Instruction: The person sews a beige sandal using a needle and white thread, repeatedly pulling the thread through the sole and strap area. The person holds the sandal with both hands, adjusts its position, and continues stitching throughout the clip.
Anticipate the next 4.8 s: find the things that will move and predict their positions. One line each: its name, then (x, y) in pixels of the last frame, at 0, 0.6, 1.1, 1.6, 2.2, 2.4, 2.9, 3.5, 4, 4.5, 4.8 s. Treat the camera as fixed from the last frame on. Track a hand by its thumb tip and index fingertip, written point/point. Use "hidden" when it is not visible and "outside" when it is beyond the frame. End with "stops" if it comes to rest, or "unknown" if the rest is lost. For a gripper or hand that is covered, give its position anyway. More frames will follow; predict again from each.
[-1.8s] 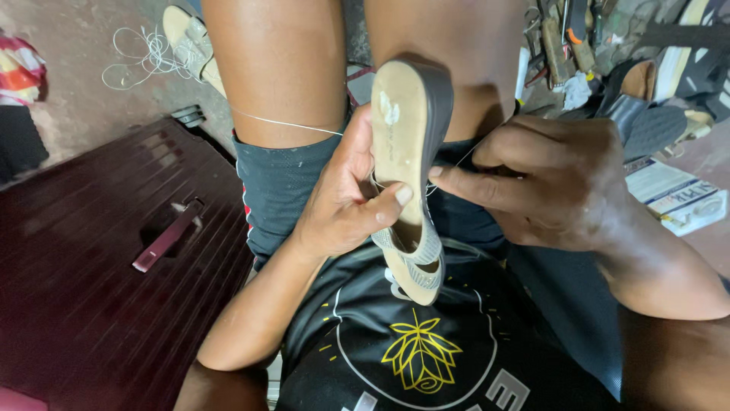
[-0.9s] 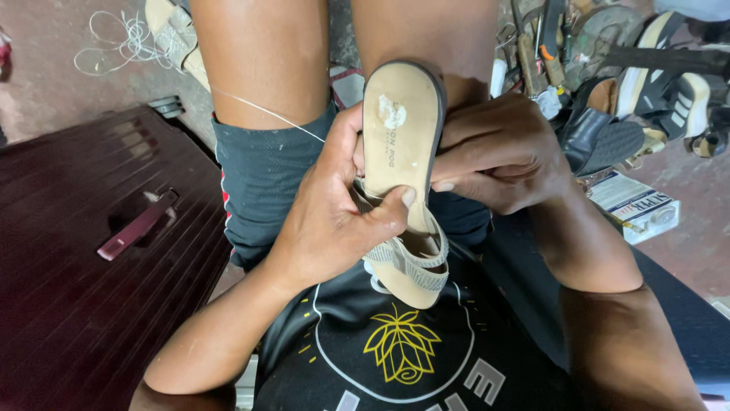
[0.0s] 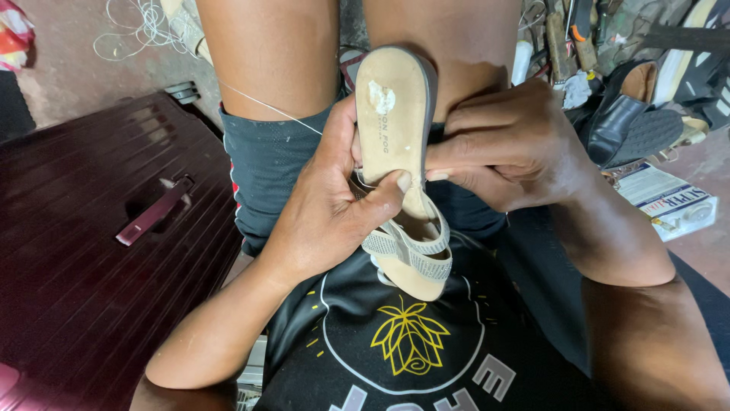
beige wedge sandal: (399, 171) (407, 167) (404, 163) (393, 156) (391, 155) (396, 150) (409, 135) (358, 115) (337, 110) (333, 99) (331, 91)
yellow-handled stitching needle: hidden hidden hidden hidden hidden hidden (441, 134) (377, 119) (355, 115) (346, 107) (354, 99)
white thread: (274, 110) (282, 106) (279, 103) (268, 100) (267, 102) (272, 101) (318, 119) (300, 136) (324, 122) (330, 114) (325, 112)
left hand: (400, 183)/(381, 87) (414, 174)/(392, 94) (409, 173)/(389, 91) (398, 169)/(373, 87) (393, 168)/(371, 86) (402, 158)/(381, 74) (194, 57)/(165, 25) (248, 120)/(253, 139) (317, 126)/(311, 111) (318, 115)/(313, 107) (314, 107)/(307, 101)
right hand: (429, 180)/(421, 162) (456, 165)/(439, 156) (469, 163)/(435, 148) (455, 170)/(425, 136) (440, 158)/(425, 144) (442, 146)/(434, 138) (466, 135)/(440, 124) (402, 126)/(384, 106) (384, 119)/(363, 105) (361, 110)/(365, 100) (361, 106)/(400, 94)

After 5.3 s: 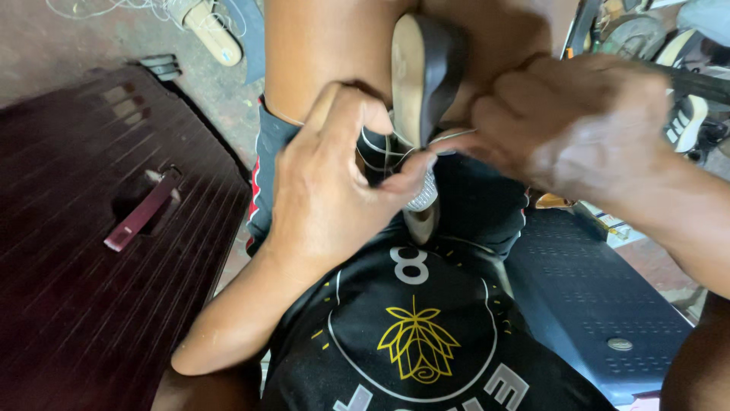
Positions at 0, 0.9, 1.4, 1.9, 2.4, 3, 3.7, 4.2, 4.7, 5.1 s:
beige wedge sandal: (419, 131) (459, 97) (449, 139) (452, 140) (452, 138) (432, 136) (431, 134) (432, 130) (430, 129) (420, 134)
yellow-handled stitching needle: (456, 134) (523, 152) hidden hidden hidden (510, 189) (545, 190) (534, 183) (522, 176) (482, 174)
white thread: (386, 148) (505, 157) (472, 180) (465, 146) (473, 135) (449, 155) (461, 147) (468, 143) (459, 147) (379, 140)
left hand: (426, 156)/(379, 128) (506, 167)/(515, 154) (441, 195)/(481, 133) (477, 202)/(503, 91) (481, 203)/(507, 76) (402, 148)/(402, 124) (404, 143)/(387, 136) (408, 139)/(387, 138) (413, 141)/(373, 147) (281, 91)/(237, 157)
right hand: (452, 137)/(520, 124) (502, 163)/(555, 147) (495, 210)/(505, 200) (538, 111)/(546, 98) (631, 107)/(665, 76) (509, 206)/(497, 152) (514, 190)/(511, 153) (562, 154)/(568, 150) (443, 209)/(510, 113) (410, 173)/(470, 113)

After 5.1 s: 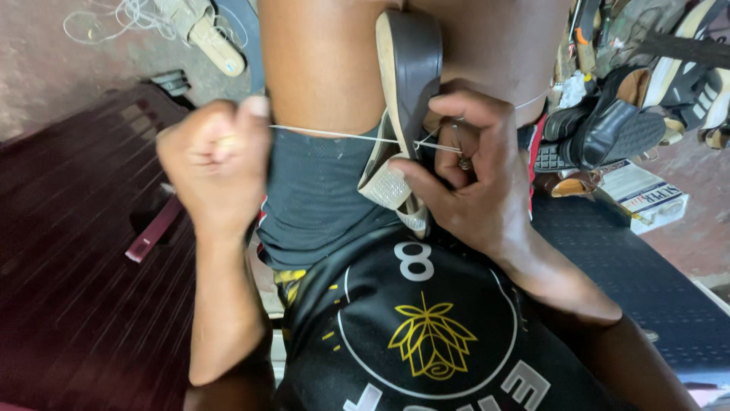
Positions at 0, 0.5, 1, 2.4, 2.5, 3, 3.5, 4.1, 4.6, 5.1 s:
beige wedge sandal: (405, 128) (412, 130) (408, 126) (427, 113) (427, 113) (430, 122) (423, 123) (424, 120) (419, 150) (425, 199)
yellow-handled stitching needle: (465, 163) (503, 183) hidden (559, 121) (610, 115) hidden hidden (434, 125) (450, 140) (463, 152)
white thread: (365, 137) (429, 144) (381, 131) (371, 101) (374, 114) (495, 101) (495, 101) (495, 101) (424, 164) (442, 188)
left hand: (268, 98)/(233, 163) (395, 151)/(376, 130) (346, 128)/(338, 150) (261, 76)/(241, 56) (220, 70)/(180, 12) (398, 109)/(433, 55) (396, 113)/(421, 56) (400, 108)/(424, 56) (415, 148)/(466, 85) (414, 172)/(455, 93)
right hand: (397, 167)/(447, 104) (450, 213)/(494, 96) (414, 196)/(456, 136) (621, 78)/(541, 100) (684, 68)/(586, 77) (478, 149)/(472, 123) (458, 143)/(448, 120) (479, 134)/(452, 121) (494, 117)/(475, 129) (475, 143)/(471, 142)

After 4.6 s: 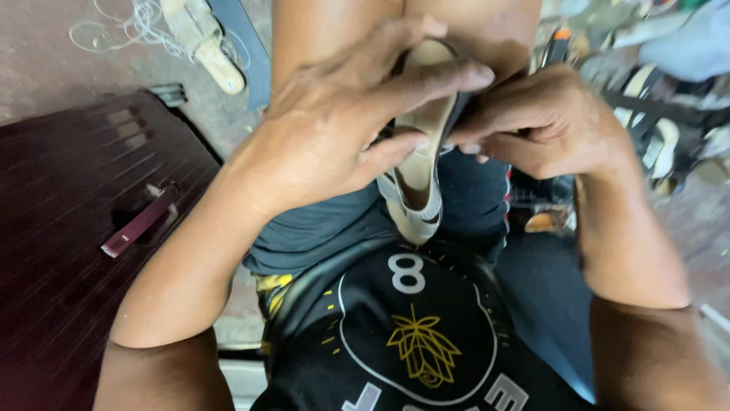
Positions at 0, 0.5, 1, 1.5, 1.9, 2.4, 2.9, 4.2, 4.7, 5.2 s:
beige wedge sandal: (420, 143) (423, 191) (429, 189) (430, 186) (435, 180) (433, 178) (432, 171) (418, 147) (406, 146) (391, 150)
yellow-handled stitching needle: (444, 143) (454, 158) (450, 165) (491, 150) hidden hidden hidden (482, 151) (420, 148) (422, 141)
white thread: (424, 154) (439, 180) (444, 182) (443, 183) (451, 176) (448, 174) (449, 170) (394, 155) (386, 157) (380, 121)
left hand: (415, 144)/(468, 76) (413, 167)/(456, 87) (415, 166)/(455, 97) (408, 169)/(446, 105) (414, 164)/(453, 94) (416, 164)/(447, 101) (421, 165)/(453, 79) (381, 166)/(385, 141) (384, 143)/(358, 93) (409, 108)/(378, 46)
right hand: (483, 128)/(466, 137) (465, 150)/(462, 150) (460, 157)/(459, 158) (457, 171)/(456, 165) (468, 163)/(458, 162) (464, 170)/(456, 165) (461, 165)/(465, 159) (455, 154)/(450, 145) (421, 156)/(441, 140) (416, 153)/(459, 137)

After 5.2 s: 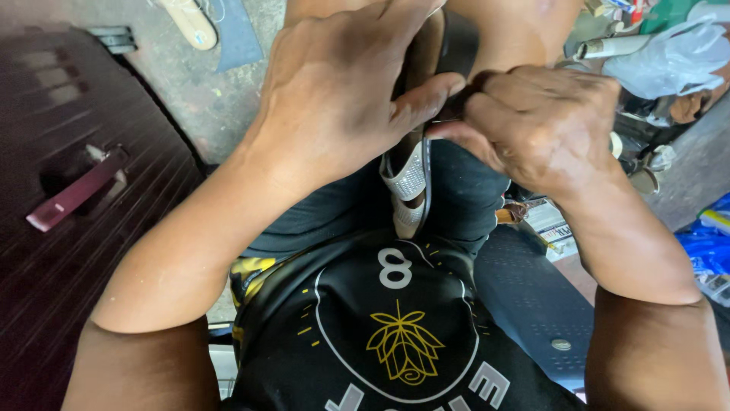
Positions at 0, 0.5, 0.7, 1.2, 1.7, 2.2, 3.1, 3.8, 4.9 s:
beige wedge sandal: (420, 126) (421, 136) (420, 145) (434, 141) (426, 137) (444, 131) (442, 136) (442, 134) (434, 125)
yellow-handled stitching needle: (445, 121) (455, 125) hidden hidden hidden (451, 134) (458, 134) (448, 133) hidden
white thread: (415, 92) (415, 47) (419, 78) (425, 135) (471, 122) (480, 123) (437, 134) (432, 138) (407, 105)
left hand: (448, 81)/(433, 1) (444, 86)/(438, 13) (456, 98)/(431, 40) (458, 96)/(444, 35) (436, 94)/(416, 55) (419, 122)/(475, 22) (420, 113)/(470, 31) (416, 118)/(458, 34) (370, 48)/(380, 19)
right hand: (436, 133)/(486, 121) (433, 137)/(484, 122) (453, 141)/(471, 128) (447, 135)/(484, 127) (517, 124)/(510, 130) (473, 146)/(470, 127) (484, 141)/(470, 127) (463, 141)/(462, 132) (464, 136)/(466, 124)

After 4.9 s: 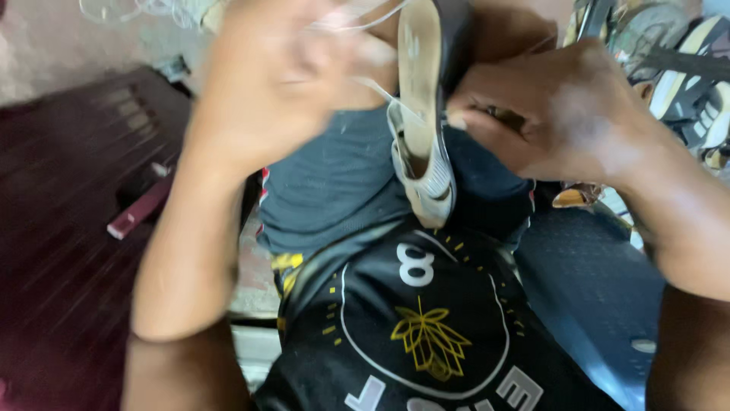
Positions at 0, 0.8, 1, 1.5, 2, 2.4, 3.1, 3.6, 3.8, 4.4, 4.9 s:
beige wedge sandal: (427, 112) (426, 110) (410, 115) (411, 114) (411, 99) (412, 95) (415, 89) (440, 42) (452, 69) (447, 84) (442, 43)
yellow-handled stitching needle: hidden (511, 116) (479, 115) (427, 110) (430, 103) (442, 103) (508, 98) (526, 98) (548, 110) (612, 145) hidden
white thread: (386, 96) (359, 142) (370, 129) (396, 119) (401, 108) (405, 114) (454, 104) (502, 102) (469, 118) (488, 142) (470, 125)
left hand: (337, 44)/(341, 13) (305, 129)/(312, 138) (339, 108)/(354, 110) (386, 116)/(383, 100) (392, 110)/(383, 93) (396, 101)/(387, 87) (433, 124)/(387, 57) (473, 102)/(492, 76) (461, 111)/(459, 99) (449, 133)/(510, 69) (468, 147)/(504, 38)
right hand: (461, 119)/(461, 107) (475, 115)/(467, 106) (456, 111)/(449, 103) (449, 114)/(442, 101) (444, 107)/(474, 110) (447, 111)/(512, 102) (538, 91)/(615, 76) (490, 123)/(553, 93) (458, 194)/(473, 103) (539, 189)/(564, 177) (523, 69)/(543, 58)

